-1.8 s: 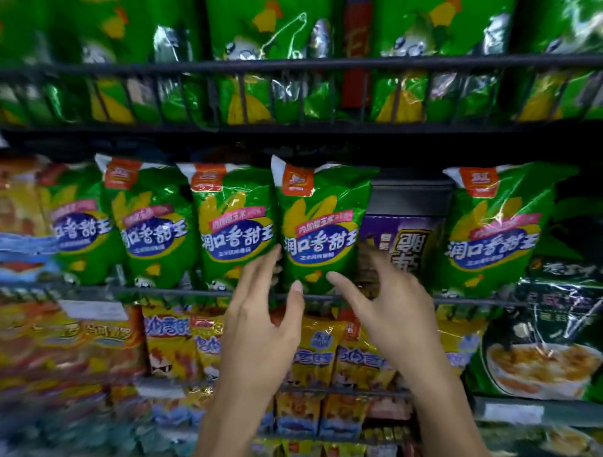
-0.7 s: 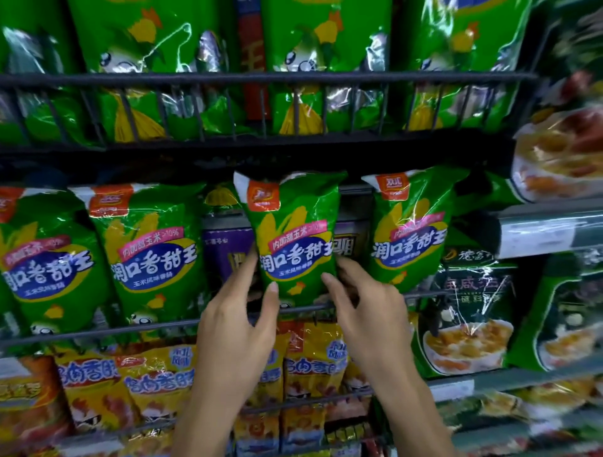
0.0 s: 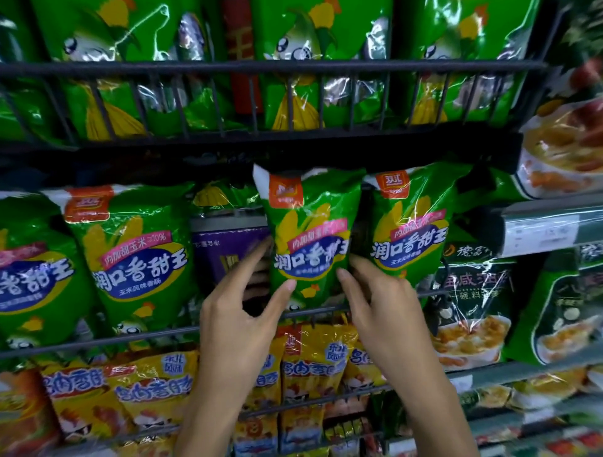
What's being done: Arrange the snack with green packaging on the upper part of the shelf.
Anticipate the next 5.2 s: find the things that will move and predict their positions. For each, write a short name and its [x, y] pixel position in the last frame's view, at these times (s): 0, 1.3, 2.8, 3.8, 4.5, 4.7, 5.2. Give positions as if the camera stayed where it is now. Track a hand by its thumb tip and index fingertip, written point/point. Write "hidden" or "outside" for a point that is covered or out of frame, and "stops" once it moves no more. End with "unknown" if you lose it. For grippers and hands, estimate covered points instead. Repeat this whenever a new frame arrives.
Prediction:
green corn sausage pack: [137, 264] [137, 264] [210, 256] [248, 258] stops
green corn sausage pack: [28, 273] [28, 273] [28, 273] [28, 273] [43, 249] [84, 267] [89, 272]
left hand: [292, 285]/[265, 235] [237, 297]/[227, 263] [180, 328]/[161, 273] outside outside outside/[2, 284] [6, 358]/outside
right hand: [340, 271]/[342, 254] [333, 291]/[364, 249] [212, 299]/[234, 270] [66, 330]/[96, 281] [38, 291]/[90, 252] [83, 304]/[124, 271] [83, 305]/[129, 270]

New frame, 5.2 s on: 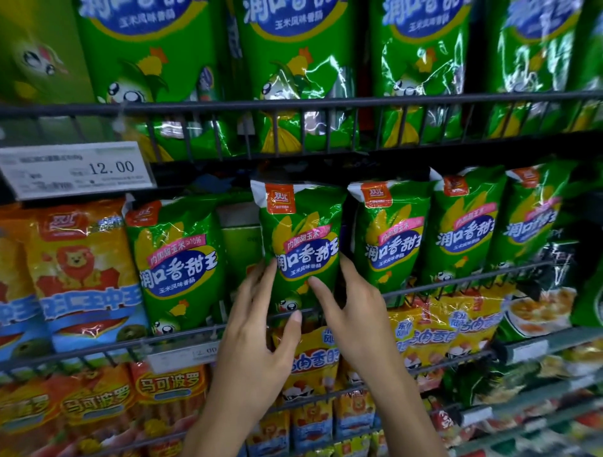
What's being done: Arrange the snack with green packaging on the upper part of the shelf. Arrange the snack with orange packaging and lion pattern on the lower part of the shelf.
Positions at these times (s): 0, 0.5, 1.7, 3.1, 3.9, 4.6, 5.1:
green corn sausage pack: [177, 267] [177, 267] [197, 261] [205, 264] stops
large orange lion sausage pack: [83, 278] [83, 278] [83, 278] [103, 273] [115, 274] stops
large orange lion sausage pack: [14, 297] [14, 297] [14, 297] [14, 297] [14, 297] [1, 286] outside
left hand: [301, 310]/[273, 250] [248, 310]/[234, 270] [178, 327]/[175, 279] [52, 355]/[57, 303] outside outside outside
right hand: [312, 277]/[324, 251] [315, 284]/[340, 246] [211, 289]/[238, 261] [113, 317]/[151, 259] [42, 361]/[64, 306] outside/[14, 292] outside/[12, 295]

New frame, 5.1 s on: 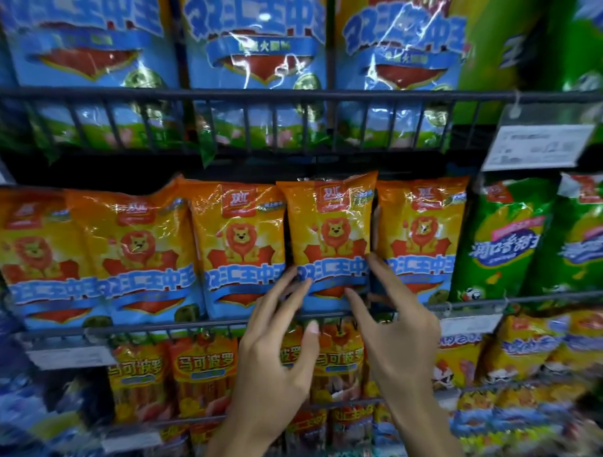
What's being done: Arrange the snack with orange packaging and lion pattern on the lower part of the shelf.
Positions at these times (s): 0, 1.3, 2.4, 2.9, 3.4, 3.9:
left hand: [319, 318]/[314, 273] [221, 305]/[208, 255] [88, 258]/[63, 206] [110, 301]/[66, 216] [120, 301]/[65, 213] [108, 295]/[91, 245]
right hand: [346, 293]/[370, 253] [256, 305]/[286, 241] [164, 272]/[184, 206] [210, 285]/[215, 214] [204, 290]/[204, 246] [182, 301]/[178, 253]

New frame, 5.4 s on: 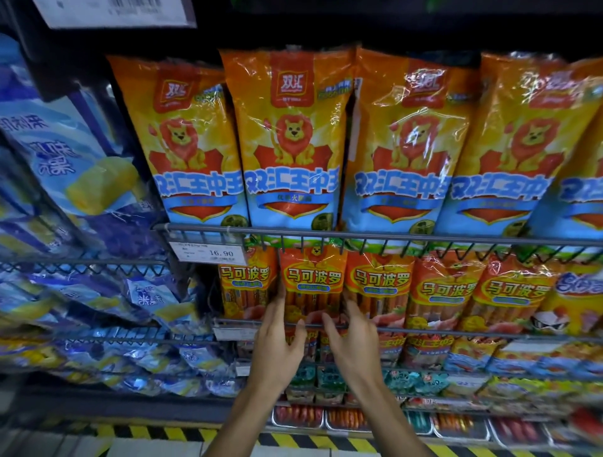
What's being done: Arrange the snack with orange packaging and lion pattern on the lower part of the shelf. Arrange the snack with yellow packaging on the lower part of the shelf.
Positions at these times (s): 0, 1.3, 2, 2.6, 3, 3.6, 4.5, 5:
left hand: [304, 318]/[281, 284] [231, 315]/[221, 279] [260, 327]/[258, 295] [362, 338]/[364, 296] [393, 330]/[402, 292] [439, 331]/[459, 298] [581, 365]/[598, 329] outside
right hand: [323, 313]/[336, 294] [236, 319]/[264, 288] [309, 329]/[319, 298] [372, 321]/[410, 298] [415, 305]/[434, 277] [478, 309]/[506, 280] outside outside

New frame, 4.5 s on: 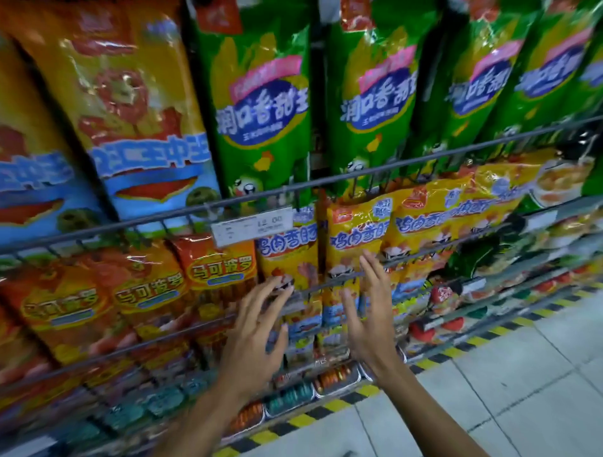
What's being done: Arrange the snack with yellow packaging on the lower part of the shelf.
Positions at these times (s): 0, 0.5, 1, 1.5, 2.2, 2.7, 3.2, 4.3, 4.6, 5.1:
left hand: [288, 321]/[291, 284] [340, 252]/[320, 250] [344, 246]/[325, 249] [355, 243]/[342, 205] [397, 250]/[400, 211] [388, 223]/[381, 186] [410, 223]/[408, 190] [450, 208]/[438, 175] [440, 243]/[436, 213] [429, 294]/[404, 277]
right hand: [345, 287]/[361, 255] [377, 251]/[380, 242] [386, 242]/[383, 240] [354, 248]/[376, 203] [408, 243]/[424, 205] [405, 223]/[409, 199] [409, 221]/[406, 200] [477, 199]/[494, 160] [502, 231]/[519, 200] [448, 282]/[441, 268]

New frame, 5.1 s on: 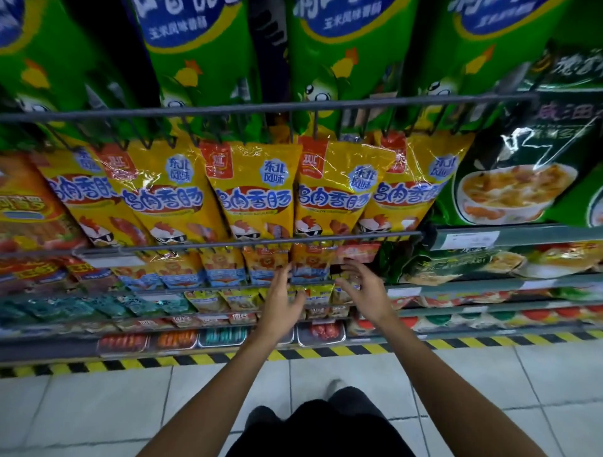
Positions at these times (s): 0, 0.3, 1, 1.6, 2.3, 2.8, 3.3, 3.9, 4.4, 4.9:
small orange lion sausage pack: [311, 264] [316, 260] [342, 259] [354, 260] stops
small orange lion sausage pack: [264, 266] [264, 266] [264, 266] [264, 266] [264, 266] [264, 266] [267, 264] [299, 263] [308, 262] [308, 262]
left hand: [304, 288]/[291, 261] [306, 283]/[288, 262] [323, 288]/[316, 265] [334, 288]/[328, 262] [344, 289]/[336, 263] [263, 296]/[256, 276] [256, 282]/[248, 265] [283, 282]/[277, 267] [294, 282]/[281, 264] [291, 289]/[283, 267]
right hand: [335, 281]/[342, 263] [321, 278]/[327, 276] [344, 271]/[351, 278] [358, 269]/[364, 277] [366, 269]/[367, 270] [338, 288]/[339, 275] [281, 273]/[287, 266] [316, 264]/[317, 261] [324, 289]/[330, 268] [319, 290]/[328, 269]

